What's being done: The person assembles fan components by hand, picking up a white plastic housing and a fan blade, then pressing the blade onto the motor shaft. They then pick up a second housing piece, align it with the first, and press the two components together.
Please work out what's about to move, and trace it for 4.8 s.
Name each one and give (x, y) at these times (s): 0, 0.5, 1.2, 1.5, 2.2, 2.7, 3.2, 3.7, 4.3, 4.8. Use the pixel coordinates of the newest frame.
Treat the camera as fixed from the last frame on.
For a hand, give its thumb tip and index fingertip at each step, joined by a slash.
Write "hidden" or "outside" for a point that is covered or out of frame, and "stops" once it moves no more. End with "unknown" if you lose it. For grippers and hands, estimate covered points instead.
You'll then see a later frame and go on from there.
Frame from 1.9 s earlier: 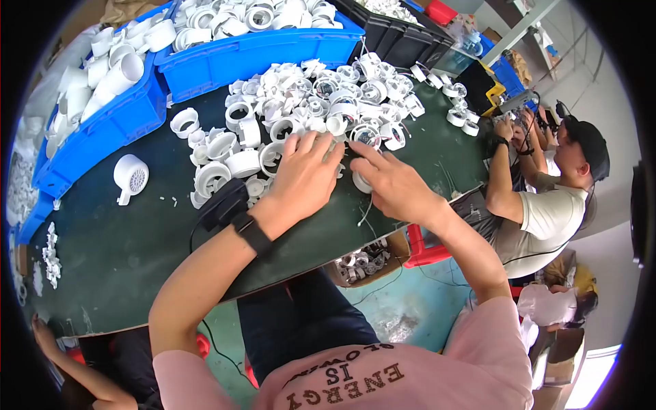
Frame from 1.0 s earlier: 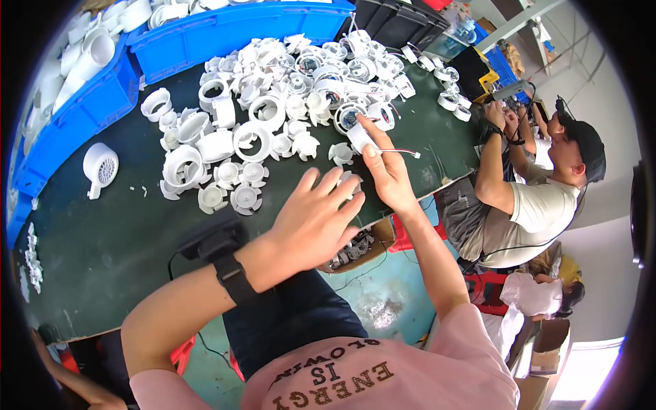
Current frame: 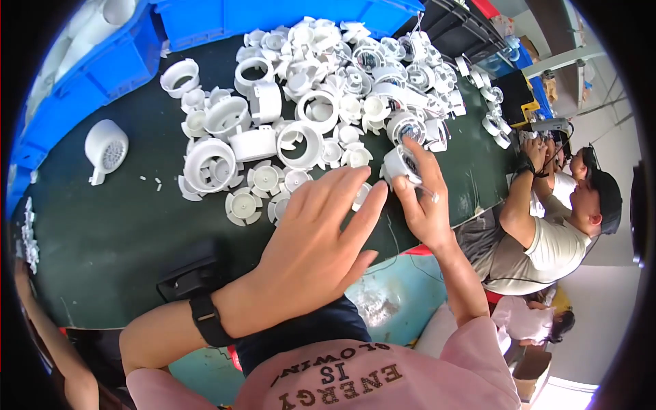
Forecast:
white motor housing with wire: (401, 167) (259, 234) (264, 259) (261, 273) (277, 297) (230, 219) (312, 212) (279, 241) (296, 283) (295, 264)
white fan blade: (388, 172) (276, 253) hidden hidden hidden hidden hidden hidden hidden hidden
white plastic housing ring: (318, 111) (322, 105) (305, 284) (315, 307) (337, 347) (256, 225) (286, 209) (246, 251) hidden hidden
white outer casing with grille: (107, 146) (107, 146) (107, 146) (107, 146) (107, 146) (107, 146) (105, 136) (222, 269) (260, 303) (267, 270)
left hand: (365, 257)/(381, 191) (220, 216)/(274, 189) (236, 257)/(273, 238) (245, 290)/(274, 254) (288, 327)/(303, 277) (218, 211)/(240, 198) (125, 138)/(108, 108) (182, 230)/(223, 209) (227, 275)/(270, 261) (289, 298)/(258, 244)
right hand: (389, 179)/(406, 140) (344, 131)/(337, 105) (291, 302)/(301, 226) (298, 331)/(317, 252) (312, 360)/(316, 317) (278, 284)/(290, 209) (335, 190)/(292, 175) (274, 298)/(283, 238) (310, 324)/(290, 307) (305, 313)/(306, 255)

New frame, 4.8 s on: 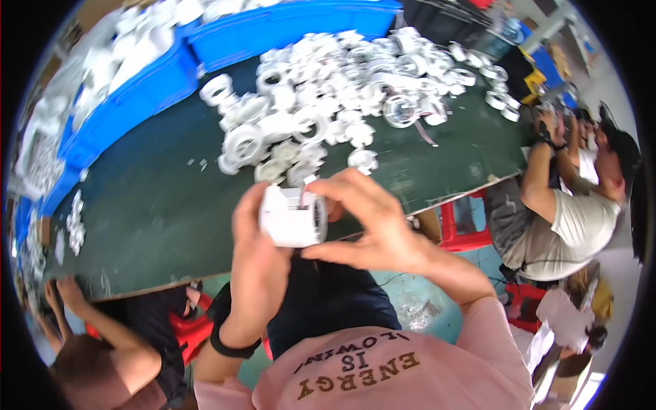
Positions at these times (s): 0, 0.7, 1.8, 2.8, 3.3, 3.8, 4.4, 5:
white motor housing with wire: (312, 217) (128, 221) (128, 221) (128, 221) hidden hidden hidden hidden
white motor housing with wire: (401, 110) (392, 119) (396, 137) (234, 229) (278, 234) (300, 247) (305, 261) (349, 170)
white fan blade: hidden hidden hidden (248, 232) (298, 230) hidden hidden hidden
white plastic housing ring: (311, 126) (311, 126) (311, 126) (315, 129) (319, 227) (328, 248) (332, 263) (328, 168)
white outer casing with grille: (286, 216) (136, 222) (136, 222) (136, 222) hidden hidden hidden hidden
left hand: (297, 225)/(276, 186) (121, 230)/(111, 220) (235, 250)/(223, 215) (223, 213)/(257, 203) (249, 215)/(284, 208) (278, 221)/(309, 219) (297, 251)/(314, 229) (228, 105)/(202, 51)
right hand: (316, 253)/(309, 189) (391, 134)/(387, 99) (393, 151)/(386, 118) (337, 146)/(337, 137) (322, 256)/(303, 194) (325, 280)/(315, 213) (328, 298)/(319, 225) (320, 194)/(327, 147)

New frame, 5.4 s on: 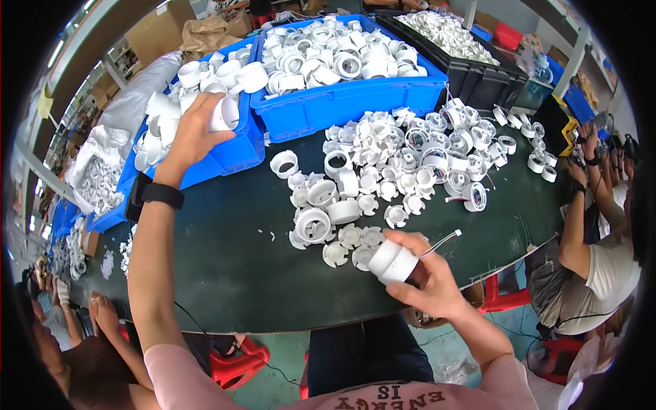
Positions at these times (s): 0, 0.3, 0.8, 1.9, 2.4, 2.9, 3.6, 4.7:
white motor housing with wire: (402, 266) (405, 262) (372, 331) (202, 275) stops
white motor housing with wire: (474, 197) (474, 197) (474, 197) (466, 204) (427, 234) (430, 236) (323, 311) (344, 325)
white fan blade: (396, 216) (396, 216) (396, 216) (396, 216) (396, 216) (403, 239) hidden hidden
white plastic housing ring: (347, 182) (347, 182) (347, 182) (347, 182) (347, 182) (347, 182) (347, 182) (372, 322)
white outer casing with grille: (222, 113) (310, 223) (357, 330) (209, 277) stops
left hand: (229, 136)/(226, 94) (309, 227)/(298, 193) (337, 310)/(354, 297) (193, 272)/(191, 263) (312, 317)/(304, 294) (325, 316)/(320, 291) (338, 314)/(331, 297) (338, 317)/(350, 299)
right hand: (389, 291)/(392, 234) (405, 277)/(386, 231) (371, 355)/(366, 319) (464, 216)/(466, 191) (430, 245)/(428, 214) (428, 248)/(426, 216) (367, 190)/(348, 176) (358, 350)/(360, 298)

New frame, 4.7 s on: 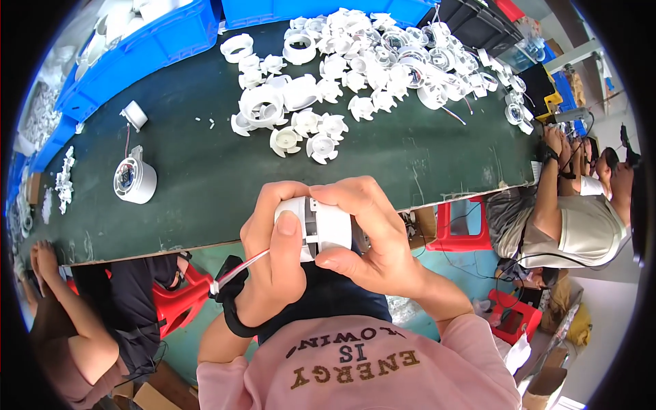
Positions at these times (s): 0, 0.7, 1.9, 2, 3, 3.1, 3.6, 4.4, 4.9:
white motor housing with wire: (295, 228) (289, 236) (331, 189) (331, 188) (301, 248) (303, 251) (301, 237) (119, 181) (119, 181)
white motor housing with wire: hidden hidden hidden hidden hidden hidden hidden (448, 127) (371, 112)
white plastic housing ring: (331, 228) (320, 244) (310, 183) (309, 182) hidden hidden hidden hidden hidden
white outer casing with grille: hidden hidden (158, 9) (156, 10) (277, 240) (282, 245) (273, 234) (126, 184) (126, 184)
left hand: (287, 214)/(304, 194) (286, 225)/(298, 192) (167, 0)/outside (162, 3)/outside (263, 208)/(282, 188) (266, 218)/(285, 202) (321, 258)/(266, 190) (211, 192)/(200, 154) (338, 214)/(339, 163)
right hand: (315, 265)/(317, 191) (309, 269)/(302, 181) (317, 221)/(327, 162) (316, 220)/(327, 160) (302, 276)/(296, 212) (304, 283)/(302, 216) (304, 268)/(310, 196) (445, 123)/(445, 101) (372, 124)/(375, 91)

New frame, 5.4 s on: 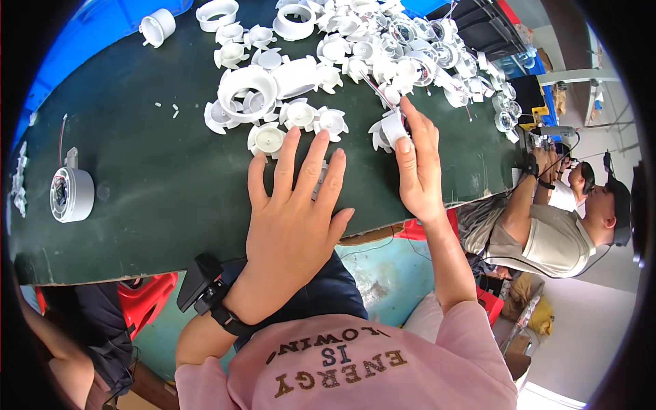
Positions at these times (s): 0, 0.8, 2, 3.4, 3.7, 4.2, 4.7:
white motor housing with wire: (396, 128) (274, 237) (298, 252) (351, 186) (358, 170) (346, 242) (307, 280)
white fan blade: (381, 135) (275, 266) hidden hidden hidden hidden hidden
white plastic housing ring: (295, 77) (295, 77) (328, 244) (332, 167) (335, 150) hidden hidden
white outer casing with grille: hidden hidden hidden outside outside (290, 235) (274, 277)
left hand: (339, 212)/(340, 158) (265, 231)/(263, 169) (294, 236)/(309, 212) unknown
right hand: (407, 137)/(407, 102) (320, 179)/(297, 109) (327, 286)/(333, 208) (326, 204)/(366, 140) (339, 195)/(382, 136) (333, 280)/(355, 197) (304, 311)/(318, 240)

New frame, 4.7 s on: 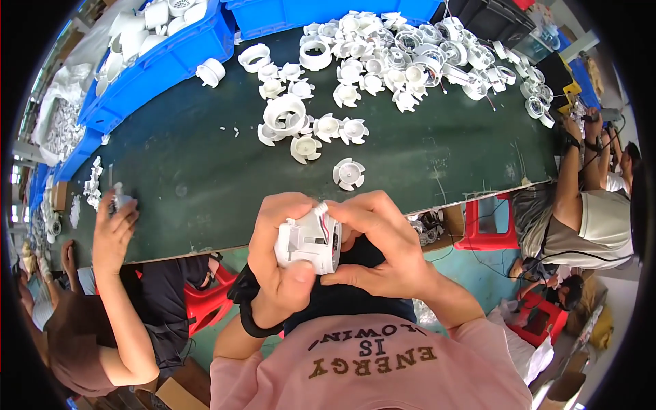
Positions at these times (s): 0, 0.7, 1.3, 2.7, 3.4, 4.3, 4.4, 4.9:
white motor housing with wire: (326, 242) (159, 192) (154, 185) stops
white motor housing with wire: hidden hidden (441, 94) (446, 109) (251, 186) (302, 220) (305, 223) (311, 232)
white plastic housing ring: (315, 53) (315, 53) (315, 53) (315, 53) (318, 53) (334, 219) (337, 223) (342, 235)
white outer casing with grille: (304, 242) (163, 194) (162, 187) stops
left hand: (318, 265)/(304, 206) (150, 190)/(158, 186) (288, 194)/(286, 161) (395, 128)/(395, 116) (268, 180)/(274, 157) (292, 196)/(314, 185) (294, 197)/(317, 191) (300, 219)/(321, 199)
right hand: (328, 274)/(331, 206) (452, 92)/(426, 62) (437, 114)/(442, 81) (447, 121)/(447, 90) (320, 66)/(321, 55) (334, 247)/(324, 191) (334, 252)/(326, 196) (336, 265)/(334, 202)

